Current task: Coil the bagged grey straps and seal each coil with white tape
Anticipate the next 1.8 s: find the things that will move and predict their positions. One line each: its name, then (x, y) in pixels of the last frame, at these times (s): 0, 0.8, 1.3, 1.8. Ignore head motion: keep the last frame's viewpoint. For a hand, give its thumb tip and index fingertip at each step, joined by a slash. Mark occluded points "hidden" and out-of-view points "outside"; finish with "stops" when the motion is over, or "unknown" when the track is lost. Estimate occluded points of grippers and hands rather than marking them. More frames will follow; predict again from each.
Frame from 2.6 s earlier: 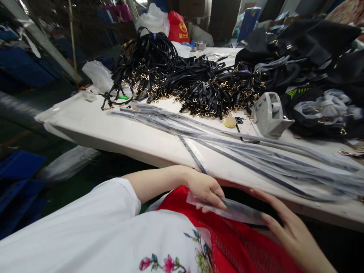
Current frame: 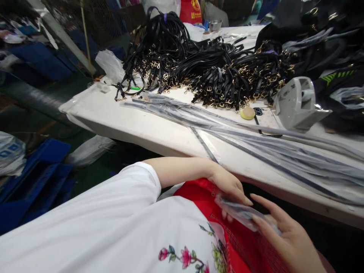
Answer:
grey strap in clear plastic sleeve: (245, 214) (252, 203) (283, 183) (297, 192)
left hand: (249, 216)/(233, 215) (245, 200)/(236, 217) (266, 171)/(282, 177) (269, 198)/(258, 197)
right hand: (253, 217)/(250, 197) (270, 217)/(268, 199) unknown

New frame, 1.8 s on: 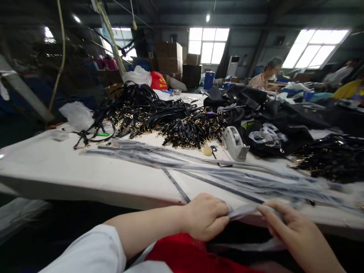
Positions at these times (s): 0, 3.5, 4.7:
grey strap in clear plastic sleeve: (246, 212) (241, 218) (232, 211)
left hand: (231, 225)/(225, 228) (239, 226)/(228, 224) (235, 205)/(230, 206)
right hand: (260, 210)/(258, 213) (252, 225)/(247, 229) (232, 212)/(232, 212)

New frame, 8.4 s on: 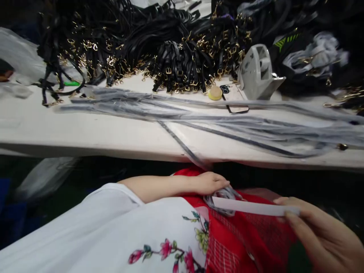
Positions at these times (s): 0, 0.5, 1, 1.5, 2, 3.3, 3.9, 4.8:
grey strap in clear plastic sleeve: (222, 202) (221, 201) (221, 199) (221, 199) (224, 210) (231, 211) (232, 185) (232, 163)
white tape strip: hidden (248, 211) (243, 212) (237, 214) (234, 202) (236, 199) (243, 182) (243, 143)
left hand: (230, 183)/(228, 191) (230, 183)/(225, 192) (229, 182)/(226, 189) (229, 182)/(229, 186) (233, 196)/(233, 198) (239, 208)/(234, 192) (252, 179)/(250, 179) (240, 146)/(245, 145)

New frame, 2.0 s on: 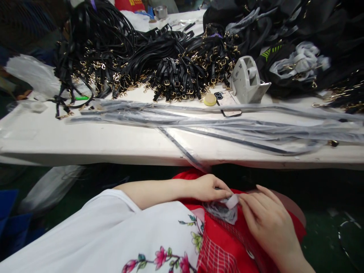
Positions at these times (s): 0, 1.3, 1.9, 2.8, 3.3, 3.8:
grey strap in clear plastic sleeve: (222, 209) (230, 210) (228, 184) (227, 163) (227, 152) (231, 146)
white tape strip: (231, 202) (234, 199) (238, 180) (236, 143) (236, 146) (234, 141)
left hand: (230, 195)/(232, 198) (237, 207)/(232, 191) (245, 176)/(246, 178) (233, 147)/(239, 146) (238, 144)/(240, 146) (234, 142)/(237, 138)
right hand: (241, 203)/(236, 204) (233, 198)/(234, 204) (239, 194)/(241, 176) (259, 83)/(257, 90) (266, 76)/(262, 82) (268, 117)/(261, 121)

